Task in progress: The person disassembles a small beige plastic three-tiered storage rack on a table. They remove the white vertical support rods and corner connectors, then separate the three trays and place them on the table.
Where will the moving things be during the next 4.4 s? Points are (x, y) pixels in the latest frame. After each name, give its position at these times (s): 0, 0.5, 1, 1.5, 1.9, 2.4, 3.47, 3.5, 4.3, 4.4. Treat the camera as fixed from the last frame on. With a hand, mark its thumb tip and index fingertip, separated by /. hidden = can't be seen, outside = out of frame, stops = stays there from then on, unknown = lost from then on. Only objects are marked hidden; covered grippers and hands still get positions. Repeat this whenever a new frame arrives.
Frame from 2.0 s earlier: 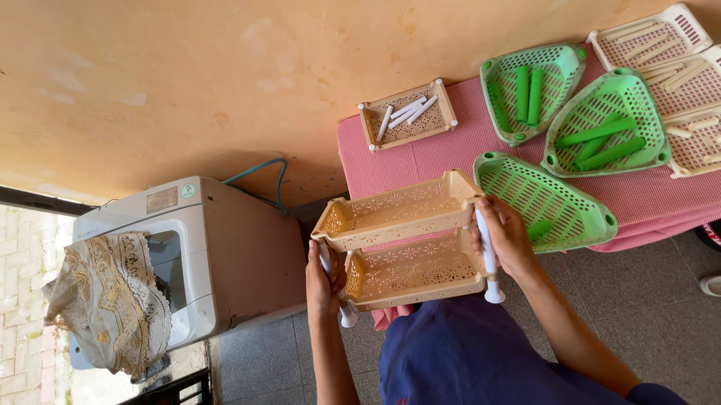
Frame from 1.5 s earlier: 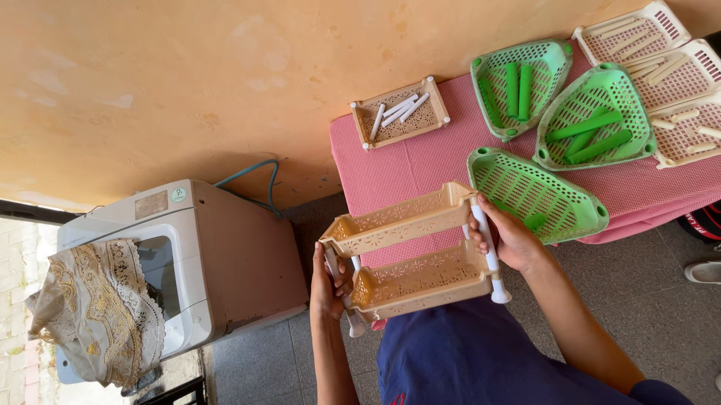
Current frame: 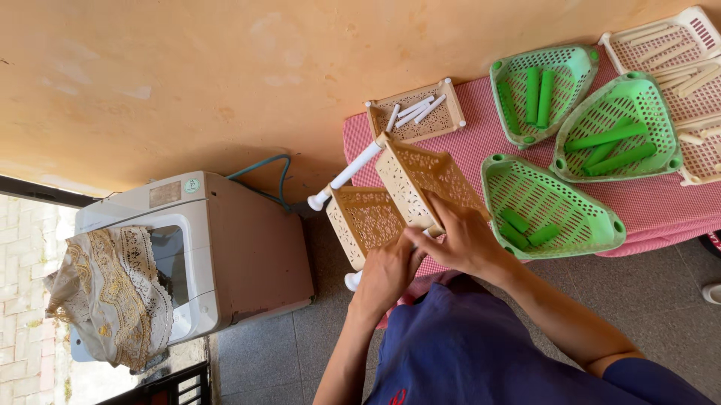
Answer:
beige perforated tray: (428, 186) (444, 211) (429, 205) (429, 189) (430, 201) (436, 214) (440, 207) (440, 209) (437, 198) (448, 206)
beige perforated tray with white feet: (370, 225) (389, 249) (388, 248) (379, 227) (386, 249) (378, 243) (391, 249) (392, 251) (396, 248) (399, 249)
white support rod: hidden (421, 244) (421, 251) (427, 254) (433, 279) (444, 290) (457, 292) (458, 292) (471, 288) (468, 295)
white support rod: (355, 166) (372, 186) (370, 187) (361, 175) (381, 197) (416, 212) (423, 225) stops
left hand: (428, 244)/(414, 240) (433, 245)/(415, 247) (432, 255)/(422, 249) (401, 223)/(401, 213) (389, 206)/(376, 189) (412, 226)/(407, 218) (430, 236)/(420, 240) (431, 236)/(421, 242) (433, 235)/(427, 243) (436, 234)/(419, 237)
right hand: (418, 226)/(420, 206) (428, 213)/(435, 223) (437, 218)/(436, 222) (451, 218)/(448, 221) (461, 243)/(451, 240) (425, 197)/(428, 214) (432, 210)/(443, 223) (432, 211)/(444, 224) (437, 207)/(448, 218) (437, 205)/(447, 215)

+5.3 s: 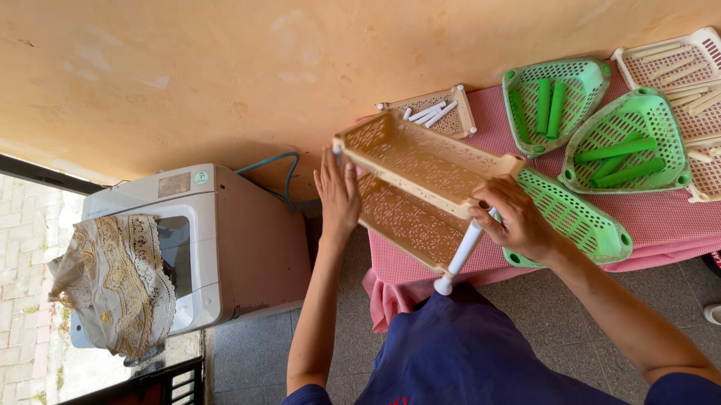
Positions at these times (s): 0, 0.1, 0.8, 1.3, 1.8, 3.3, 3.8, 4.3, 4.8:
beige perforated tray: (426, 163) (421, 174) (431, 191) (449, 213) (457, 211) (412, 177) (429, 194) (425, 192) (452, 190)
beige perforated tray with white feet: (411, 223) (407, 233) (393, 237) (401, 254) (403, 248) (385, 236) (396, 250) (396, 248) (407, 237)
white support rod: hidden hidden hidden hidden hidden (360, 166) (382, 181) (380, 181) (397, 170)
white support rod: (465, 247) (470, 251) (469, 266) (475, 294) (472, 293) hidden hidden hidden hidden
white support rod: hidden hidden (360, 169) (378, 180) (381, 173) (380, 208) (417, 223) (421, 231) (420, 231)
white support rod: (339, 155) (336, 172) (398, 216) (414, 224) (409, 228) (448, 256) (462, 282) (466, 283) (466, 286)
small white flared foot connector: hidden hidden (333, 204) (346, 212) (350, 205) hidden (364, 278) (363, 279) (373, 272)
small white flared foot connector: hidden hidden (345, 266) (355, 273) (355, 269) (419, 291) (430, 311) (431, 312) (437, 305)
left hand: (350, 169)/(334, 157) (341, 171)/(339, 176) (408, 218)/(395, 213) (425, 227)/(406, 234) (411, 236)/(401, 233) (387, 214)/(382, 215) (426, 226)/(410, 227) (434, 236)/(419, 235) (427, 236)/(416, 235)
right hand: (471, 211)/(477, 211) (475, 214)/(478, 211) (417, 210)/(421, 213) (419, 201)/(424, 210) (417, 202)/(422, 212) (455, 211)/(461, 222) (419, 200)/(428, 210) (424, 209)/(437, 224) (429, 204)/(445, 220)

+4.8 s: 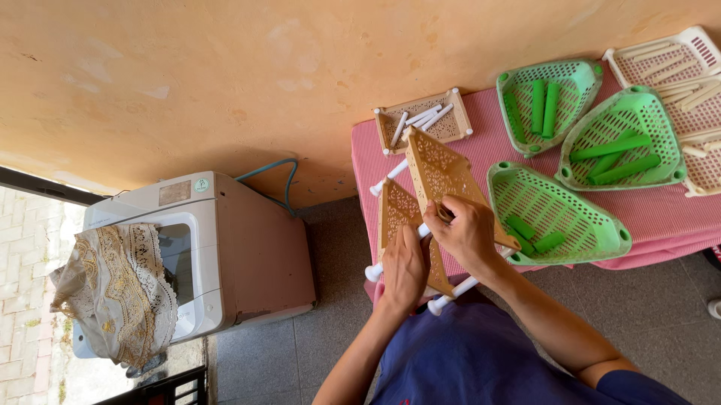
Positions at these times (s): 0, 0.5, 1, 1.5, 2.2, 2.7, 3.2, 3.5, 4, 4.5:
beige perforated tray: (453, 189) (431, 187) (435, 194) (436, 187) (470, 142) (434, 172) (426, 167) (436, 167) (431, 169) (439, 169)
beige perforated tray with white feet: (408, 236) (418, 260) (410, 257) (420, 261) (414, 240) (337, 266) (343, 258) (352, 245) (372, 232) (410, 214)
white support rod: (398, 170) (400, 196) (396, 190) (404, 195) (403, 160) (304, 201) (308, 193) (311, 186) (331, 169) (396, 131)
white support rod: hidden hidden hidden hidden (466, 190) (366, 200) (371, 187) (371, 176) (393, 162) (456, 136)
white support rod: (421, 231) (422, 234) (422, 232) (424, 237) (379, 235) (287, 289) (286, 292) (300, 282) (318, 269) (312, 217)
white support rod: (467, 285) (479, 309) (470, 301) (476, 314) (460, 285) (379, 283) (386, 273) (400, 250) (424, 240) (404, 239)
small white flared foot connector: (438, 304) (432, 327) (431, 322) (433, 327) (430, 310) (376, 319) (386, 312) (399, 292) (419, 282) (428, 293)
left hand: (428, 236)/(417, 234) (428, 239)/(412, 239) (430, 237)/(412, 240) (431, 242)/(418, 239) (388, 239)/(381, 238) (293, 278)/(304, 292) (290, 277)/(303, 298) (304, 268)/(317, 287) (322, 254)/(335, 275) (321, 208)/(332, 226)
right hand: (430, 204)/(446, 219) (428, 210)/(441, 222) (429, 210)/(444, 223) (432, 210)/(446, 223) (512, 175)/(518, 185) (481, 176)/(480, 178) (465, 187)/(463, 183) (482, 176)/(477, 177) (470, 184)/(469, 180) (456, 169)/(452, 161)

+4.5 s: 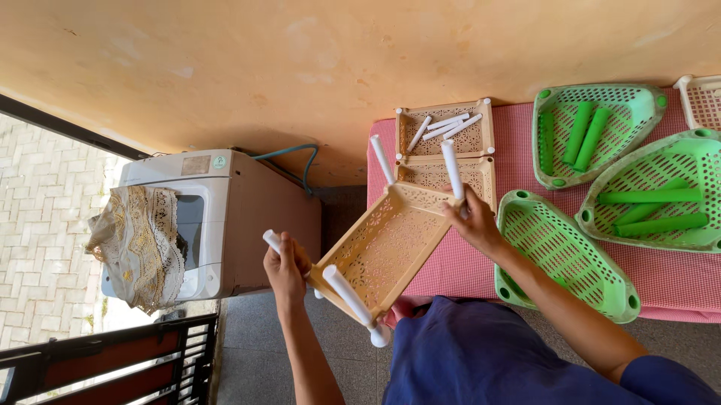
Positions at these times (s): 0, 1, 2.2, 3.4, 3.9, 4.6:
beige perforated tray with white feet: (381, 250) (364, 211) (301, 241) (322, 269) (345, 253) (347, 241)
white support rod: (382, 160) (440, 218) (340, 272) (349, 308) (390, 274) (416, 219)
white support rod: (452, 170) (438, 283) (311, 332) (314, 366) (336, 305) (374, 254)
white support rod: (275, 242) (385, 139) (362, 224) (377, 265) (398, 267) (364, 308)
white support rod: (347, 292) (384, 224) (369, 319) (408, 210) stops
small white flared foot connector: hidden (332, 147) (315, 183) (342, 224) (381, 217) (329, 271)
small white flared foot connector: (379, 335) (313, 229) (266, 260) (288, 285) (297, 265) (283, 298)
left hand: (286, 235)/(295, 252) (343, 231)/(290, 223) (303, 256)/(267, 247) (318, 291)/(289, 270) (326, 293)/(274, 238) (359, 272)/(323, 250)
right hand: (444, 206)/(444, 195) (408, 275)/(411, 258) (377, 313)/(395, 337) (439, 218)/(424, 227) (418, 275)/(412, 285) (374, 306)/(388, 305)

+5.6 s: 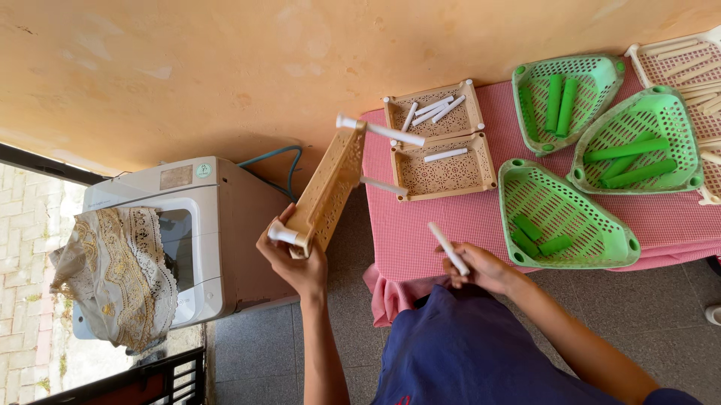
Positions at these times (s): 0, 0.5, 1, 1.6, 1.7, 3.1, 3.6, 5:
beige perforated tray with white feet: (330, 189) (354, 224) (376, 218) (390, 212) (390, 212) (338, 229) (352, 231) (402, 182)
white support rod: (394, 134) (430, 172) (474, 198) (422, 256) (424, 258) (469, 225) (442, 158) (442, 158)
white support rod: (385, 186) (419, 219) (449, 220) (473, 198) (469, 193) (399, 200) (417, 209) (403, 260)
white support rod: (448, 249) (466, 166) (444, 153) stops
small white flared foot connector: (282, 233) (299, 256) (304, 246) (322, 247) (325, 250) hidden hidden (444, 122)
left hand: (310, 226)/(279, 221) (325, 255)/(300, 246) (337, 250)/(300, 222) (417, 225)/(386, 196) (416, 223)/(388, 205) (317, 238)/(296, 234) (330, 242)/(310, 238) (381, 216)/(351, 201)
right hand: (455, 249)/(440, 255) (459, 173)/(453, 182) (470, 186)/(462, 212) (424, 273)/(426, 271) (422, 266)/(428, 265) (465, 218)/(464, 220) (456, 169)/(441, 180) (411, 257)/(416, 281)

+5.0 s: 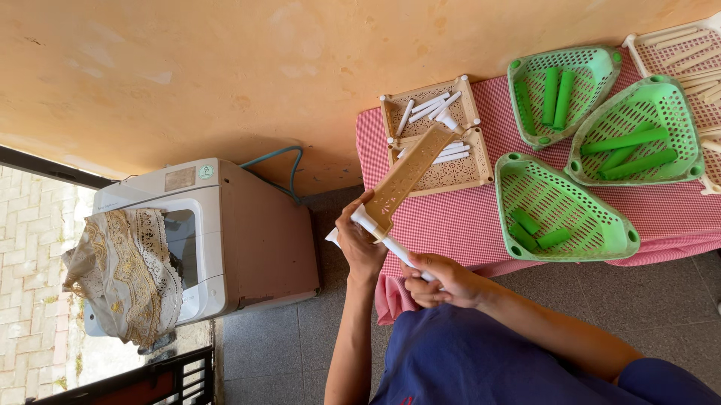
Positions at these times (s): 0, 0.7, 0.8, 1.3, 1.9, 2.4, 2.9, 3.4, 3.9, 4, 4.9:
beige perforated tray with white feet: (406, 180) (368, 232) (379, 239) (412, 229) (458, 206) (464, 225) (491, 246) (497, 245) (497, 242) (499, 242) (527, 175)
white support rod: (409, 259) (463, 183) (461, 168) (461, 164) (461, 164) (461, 164) (461, 164) (461, 164) (461, 164) (461, 164) hidden
small white flared foot connector: (446, 119) hidden hidden hidden (575, 192) (578, 173) (510, 245) (484, 266) (453, 245) (454, 244) (488, 175)
small white flared foot connector: hidden hidden hidden hidden hidden hidden hidden hidden (584, 154) (576, 164) (505, 180)
left hand: (385, 215)/(354, 200) (309, 255)/(314, 247) (315, 255)/(322, 248) (342, 235)/(349, 232) (395, 211)/(404, 209) (399, 220)/(399, 217) (421, 223)/(421, 219) (425, 228)/(425, 223) (423, 226)/(424, 222) (425, 225)/(424, 220) (437, 203)/(443, 191)
right hand: (415, 255)/(421, 279) (461, 176)/(455, 188) (462, 161)/(451, 181) (491, 193)/(487, 224) (580, 180)/(573, 201) (579, 181)/(579, 169) (529, 168)/(526, 171) (543, 173)/(529, 184) (598, 155)/(594, 147) (587, 162)/(579, 154) (596, 176)/(589, 165)

